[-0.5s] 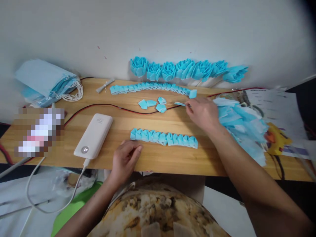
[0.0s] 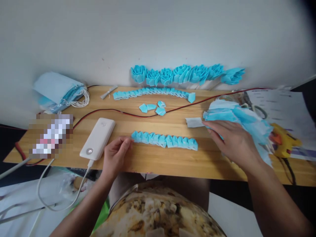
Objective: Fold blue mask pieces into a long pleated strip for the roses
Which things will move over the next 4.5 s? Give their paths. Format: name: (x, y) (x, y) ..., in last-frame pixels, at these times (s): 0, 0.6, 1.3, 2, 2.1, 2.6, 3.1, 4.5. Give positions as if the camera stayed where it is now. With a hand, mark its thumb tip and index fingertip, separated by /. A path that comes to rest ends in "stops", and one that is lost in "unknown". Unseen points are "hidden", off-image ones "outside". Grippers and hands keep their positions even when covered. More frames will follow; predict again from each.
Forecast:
folded blue petal: (192, 97) (192, 97) (193, 99) (173, 124) (174, 122) (171, 105) hidden hidden
left hand: (129, 139)/(130, 148) (134, 133)/(135, 141) (142, 131)/(144, 137) (167, 126)/(165, 131) (167, 127)/(166, 131) (174, 133)/(171, 137) (177, 136)/(172, 140) (176, 137)/(171, 141)
right hand: (210, 130)/(200, 123) (197, 104)/(195, 101) (192, 102)/(192, 101) (174, 123)/(170, 117) (176, 120)/(173, 114) (174, 99)/(169, 96) (167, 105)/(160, 101) (153, 107)/(154, 109)

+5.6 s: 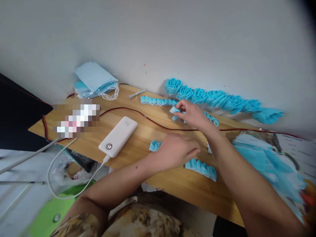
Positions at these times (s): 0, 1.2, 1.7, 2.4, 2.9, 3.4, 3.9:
folded blue petal: (183, 127) (183, 127) (183, 143) (194, 128) stops
left hand: (196, 147)/(192, 152) (173, 115)/(175, 110) (167, 111)/(165, 108) (136, 94)/(132, 97) (147, 92)/(139, 93) (157, 136)/(154, 138) (160, 142)/(157, 143)
right hand: (175, 113)/(174, 110) (195, 121)/(191, 111) (189, 143)/(183, 141) (223, 118)/(218, 118) (219, 157)/(211, 145) (214, 166)/(206, 162) (203, 164)/(201, 165)

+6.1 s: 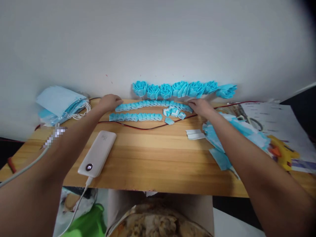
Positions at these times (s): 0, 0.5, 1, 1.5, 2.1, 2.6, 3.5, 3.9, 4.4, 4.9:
long pleated blue strip: (155, 103) (154, 103) (157, 107) (164, 141) stops
left hand: (123, 102)/(122, 104) (125, 104)/(126, 105) (116, 99)/(118, 101) (124, 118)/(127, 118) (168, 163)/(173, 155) (169, 159)/(170, 158) (152, 156)/(157, 148) (103, 122)/(109, 106) (109, 122)/(114, 104) (117, 125)/(124, 107)
right hand: (189, 104)/(186, 105) (184, 105)/(183, 104) (200, 111)/(200, 108) (194, 157)/(194, 152) (198, 164)/(191, 163) (204, 165)/(193, 158) (191, 138)/(184, 132) stops

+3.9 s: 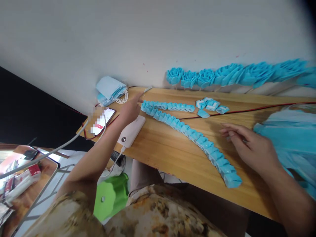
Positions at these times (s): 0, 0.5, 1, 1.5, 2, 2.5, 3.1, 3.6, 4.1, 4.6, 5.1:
left hand: (137, 106)/(143, 93) (141, 107)/(147, 91) (148, 110)/(156, 94) (152, 114)/(159, 99) (158, 114)/(168, 99) (164, 119)/(175, 103) (173, 123)/(185, 109) (179, 126)/(193, 113) (190, 130)/(208, 117) (196, 135)/(216, 121) (207, 141)/(232, 127)
right hand: (229, 132)/(221, 126) (230, 133)/(221, 128) (232, 134)/(221, 128) (232, 134)/(221, 129) (233, 133)/(221, 129) (235, 134)/(221, 129) (236, 134)/(222, 130) (236, 135)/(222, 130) (236, 135)/(221, 130) (236, 135)/(221, 129) (236, 136)/(222, 133)

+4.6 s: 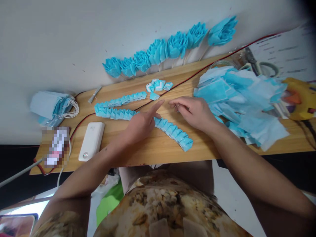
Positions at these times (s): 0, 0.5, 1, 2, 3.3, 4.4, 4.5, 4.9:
long pleated blue strip: (135, 116) (135, 116) (135, 116) (135, 116) (135, 116) (135, 116) (135, 116) (139, 121)
white power bank: (92, 141) (92, 141) (92, 141) (92, 141) (99, 138) (86, 140) stops
left hand: (150, 119)/(161, 100) (159, 121)/(172, 101) (165, 125)/(179, 113) (175, 134)/(188, 131) (100, 149)/(84, 135) (93, 137)/(93, 124) (102, 133)/(110, 122) (95, 125)/(101, 118)
right hand: (179, 106)/(167, 105) (179, 107)/(170, 108) (179, 106)/(167, 106) (179, 105)/(168, 106) (118, 103)/(116, 103) (109, 105)/(104, 102) (115, 105)/(110, 102) (109, 111)/(107, 107)

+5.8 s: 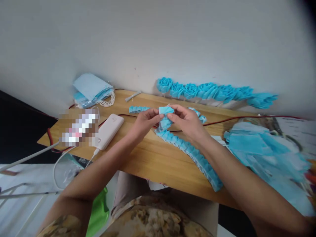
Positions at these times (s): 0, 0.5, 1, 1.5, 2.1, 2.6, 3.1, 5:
left hand: (168, 115)/(164, 118) (178, 117)/(172, 121) (178, 119)/(176, 122) (176, 117)/(172, 125) unknown
right hand: (166, 114)/(164, 108) (179, 123)/(175, 111) (178, 123)/(177, 109) (181, 120)/(179, 116) (178, 124)/(175, 125) (180, 122)/(175, 123) (179, 122)/(176, 124) (180, 124)/(180, 117)

